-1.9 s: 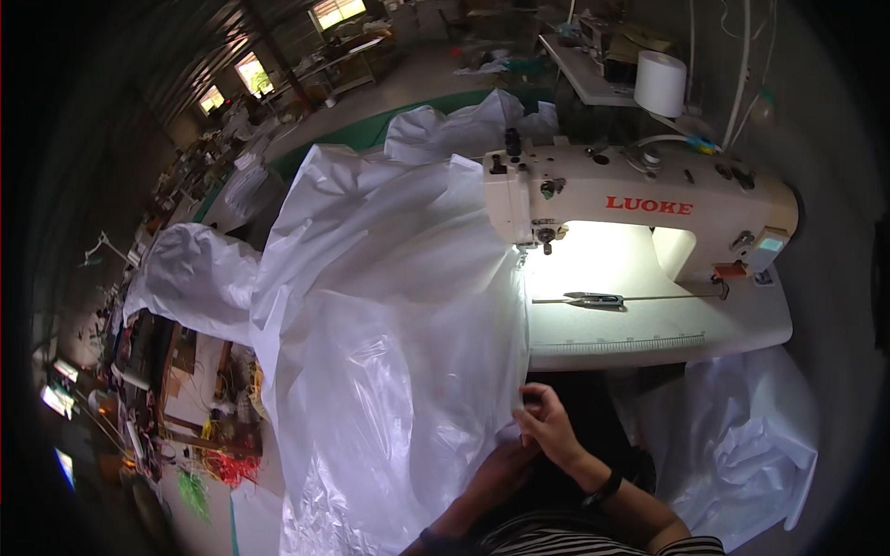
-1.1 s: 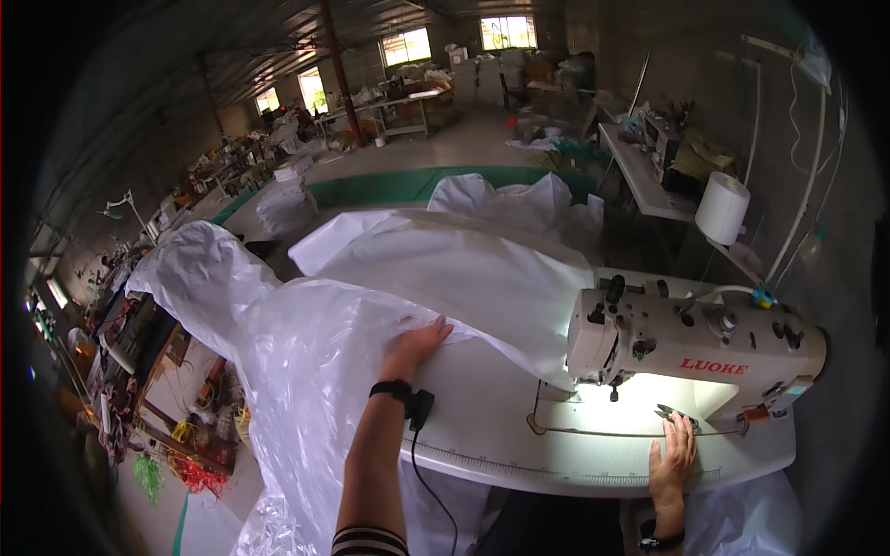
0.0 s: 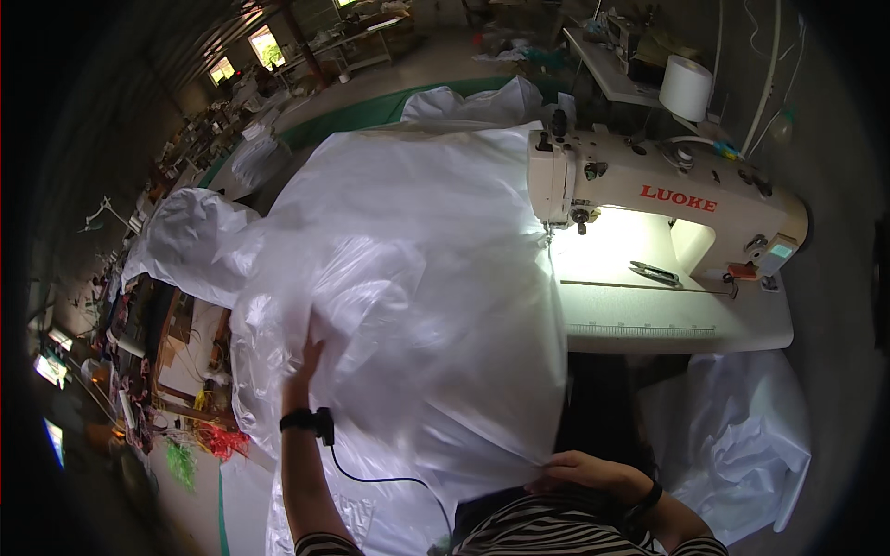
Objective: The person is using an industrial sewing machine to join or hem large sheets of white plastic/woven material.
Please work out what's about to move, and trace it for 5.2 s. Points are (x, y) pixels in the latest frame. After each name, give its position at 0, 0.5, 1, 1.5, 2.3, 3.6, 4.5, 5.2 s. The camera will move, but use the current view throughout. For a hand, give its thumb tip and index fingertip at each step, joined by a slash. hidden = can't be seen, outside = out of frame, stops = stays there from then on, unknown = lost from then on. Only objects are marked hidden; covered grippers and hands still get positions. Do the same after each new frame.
large white woven sheet with plastic liner: (410, 299) (403, 301) (402, 302) (408, 301) (428, 288) (381, 277) (420, 302) (419, 297)
left hand: (329, 341)/(314, 307) (371, 422)/(359, 409) (274, 364)/(278, 368) (262, 345)/(261, 347) (475, 376)/(480, 340) (274, 253)/(253, 231) (503, 538)/(517, 534) (450, 354)/(441, 308)
right hand: (544, 476)/(531, 473) (500, 407)/(491, 389) (512, 464)/(505, 453) (523, 484)/(522, 482) (539, 453)/(528, 444) (540, 410)/(535, 410) (539, 411)/(536, 411) (529, 438)/(531, 452)

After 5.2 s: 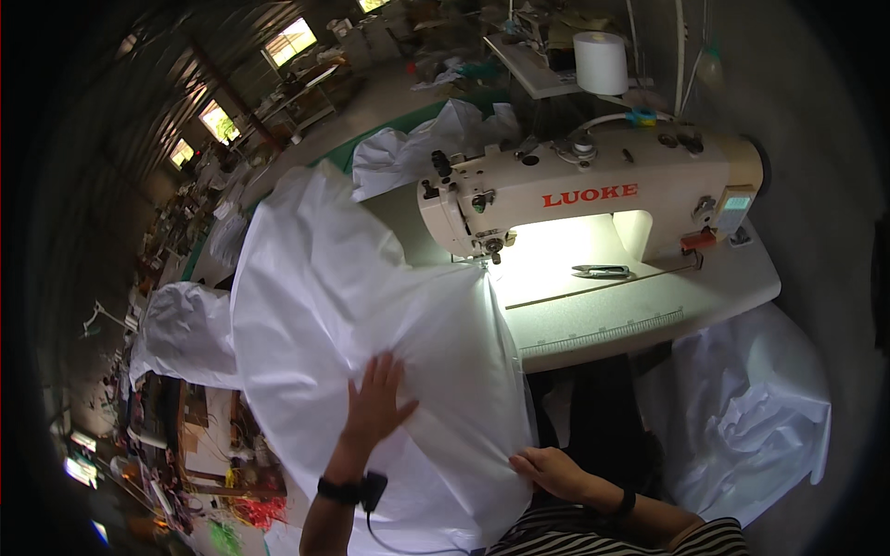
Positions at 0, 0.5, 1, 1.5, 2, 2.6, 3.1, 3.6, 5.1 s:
large white woven sheet with plastic liner: (375, 354) (375, 344) (382, 342) (377, 341) (376, 338) (376, 335) (373, 327) (368, 323) (387, 373)
left hand: (417, 399)/(398, 360) (501, 341)/(503, 309) (504, 343)/(500, 309) (480, 319)/(492, 297) (483, 316)/(492, 296) (483, 316)/(491, 296) (479, 312)/(489, 292) (475, 303)/(484, 286) (467, 514)/(465, 507)
right hand: (511, 462)/(520, 472) (530, 460)/(539, 467) (529, 387)/(528, 379) (524, 360)/(515, 336) (503, 318)/(514, 315) (513, 330)/(504, 306) (505, 329)/(497, 302) (500, 317)/(497, 294) (501, 529)/(484, 512)

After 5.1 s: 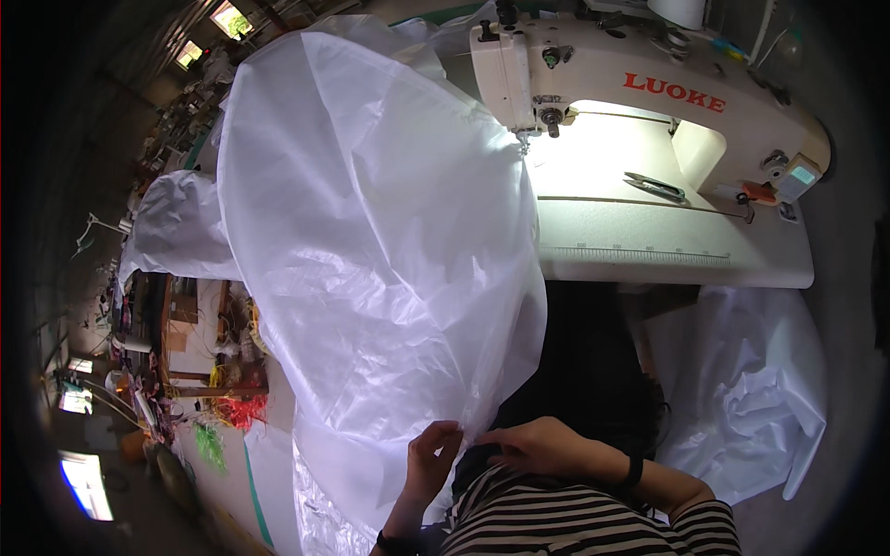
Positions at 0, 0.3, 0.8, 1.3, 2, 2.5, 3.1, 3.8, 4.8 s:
large white woven sheet with plastic liner: (389, 257) (386, 261) (381, 243) (379, 250) (382, 238) (380, 215) (375, 181) (381, 195) (379, 206)
left hand: (459, 437)/(457, 428) (467, 437)/(463, 430) (435, 434)/(431, 429) (444, 441)/(441, 436) (509, 455)/(507, 453) (506, 429)/(508, 423) (515, 264)/(522, 258) (410, 354)/(401, 339) (309, 354)/(293, 344)
right hand: (496, 463)/(480, 439) (482, 484)/(460, 466) (499, 398)/(504, 385) (495, 459)/(499, 448) (526, 333)/(503, 333) (530, 291)/(537, 251) (528, 209)/(533, 203) (500, 344)/(508, 336) (508, 433)/(501, 436)

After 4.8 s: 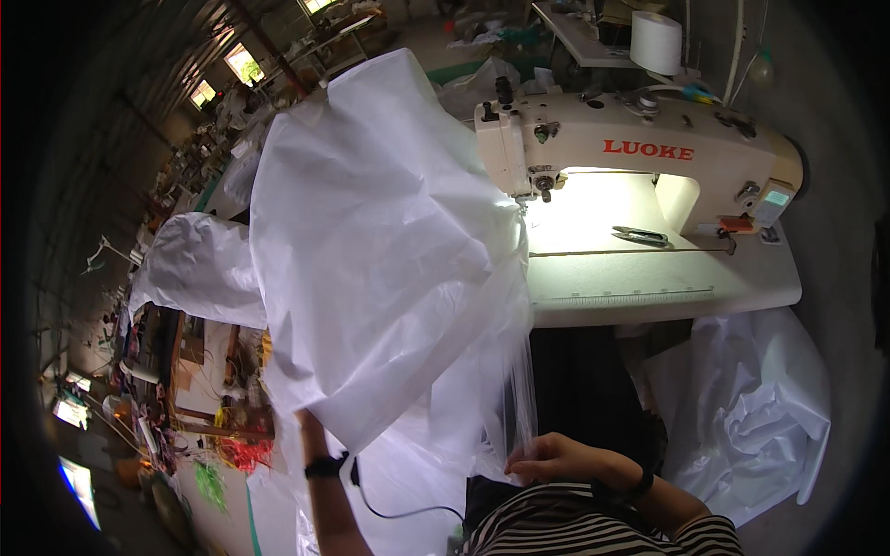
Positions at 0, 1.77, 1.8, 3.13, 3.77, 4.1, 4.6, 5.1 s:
large white woven sheet with plastic liner: (394, 264) (391, 283) (392, 285) (373, 323) (376, 333) (378, 327) (383, 321) (389, 343)
left hand: (324, 399)/(308, 389) (363, 403)/(355, 388) (362, 412)/(354, 396) (421, 497)/(415, 483) (420, 503)/(417, 500) (405, 490)/(404, 485) (410, 501)/(405, 496) (450, 513)/(449, 507)
right hand: (515, 466)/(509, 471) (504, 459)/(507, 457) (501, 466)/(505, 462) (451, 492)/(454, 490) (417, 528)/(416, 517) (486, 447)/(511, 440) (499, 491)/(495, 485) (496, 554)/(496, 549)

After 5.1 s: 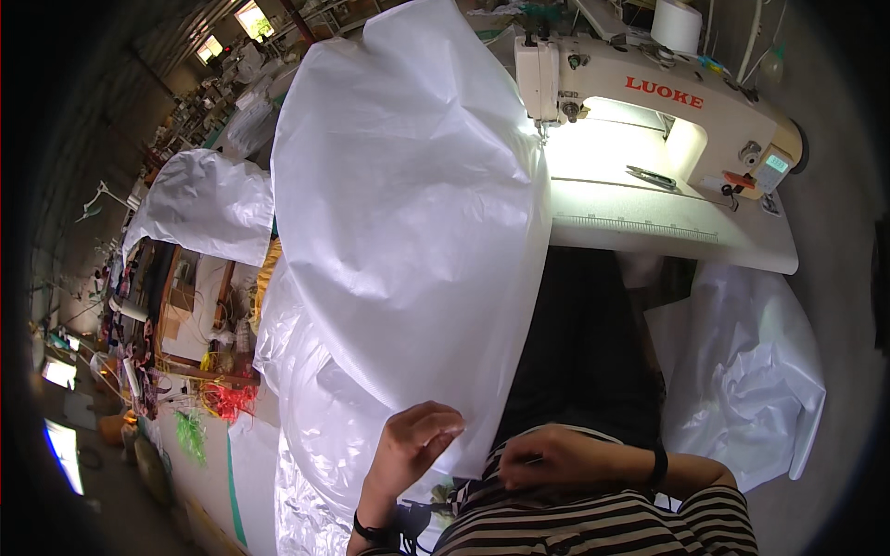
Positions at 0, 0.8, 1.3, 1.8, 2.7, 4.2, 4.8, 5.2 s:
large white woven sheet with plastic liner: (410, 236) (402, 250) (402, 218) (411, 196) (413, 156) (418, 161) (419, 160) (408, 155)
left hand: (456, 434)/(457, 424) (465, 434)/(464, 426) (485, 436)/(487, 429) (516, 452)/(514, 442) (548, 271)/(552, 262) (378, 218)/(371, 201) (397, 202)/(391, 186) (517, 205)/(534, 182)
right hand: (507, 483)/(503, 480) (486, 472)/(489, 464) (513, 386)/(502, 375) (544, 229)/(557, 203) (542, 198)/(549, 182) (542, 200)/(540, 181) (541, 186)/(543, 177) (546, 178)/(549, 179)

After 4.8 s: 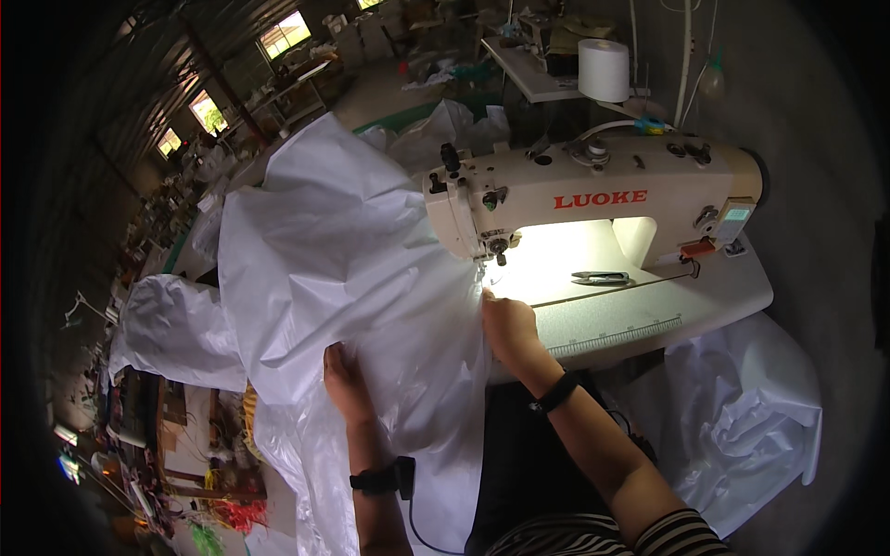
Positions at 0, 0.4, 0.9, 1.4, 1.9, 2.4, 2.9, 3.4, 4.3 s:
large white woven sheet with plastic liner: (362, 313) (349, 314) (350, 309) (349, 308) (366, 330) (361, 350) (360, 346) (354, 305) (360, 347)
left hand: (350, 359)/(341, 345) (464, 349)/(477, 323) (478, 331)/(491, 307) (465, 368)/(474, 346) (355, 408)/(348, 400) (437, 496)/(427, 475) (370, 440)/(364, 429) (332, 369)/(326, 360) (297, 438)/(291, 426)
right hand: (489, 310)/(490, 297) (492, 304)/(496, 300) (517, 249)/(513, 262) (512, 339)/(524, 344) (535, 454)/(527, 458) (484, 450)/(472, 441) (509, 432)/(522, 394) (465, 457)/(465, 449) (528, 487)/(522, 492)

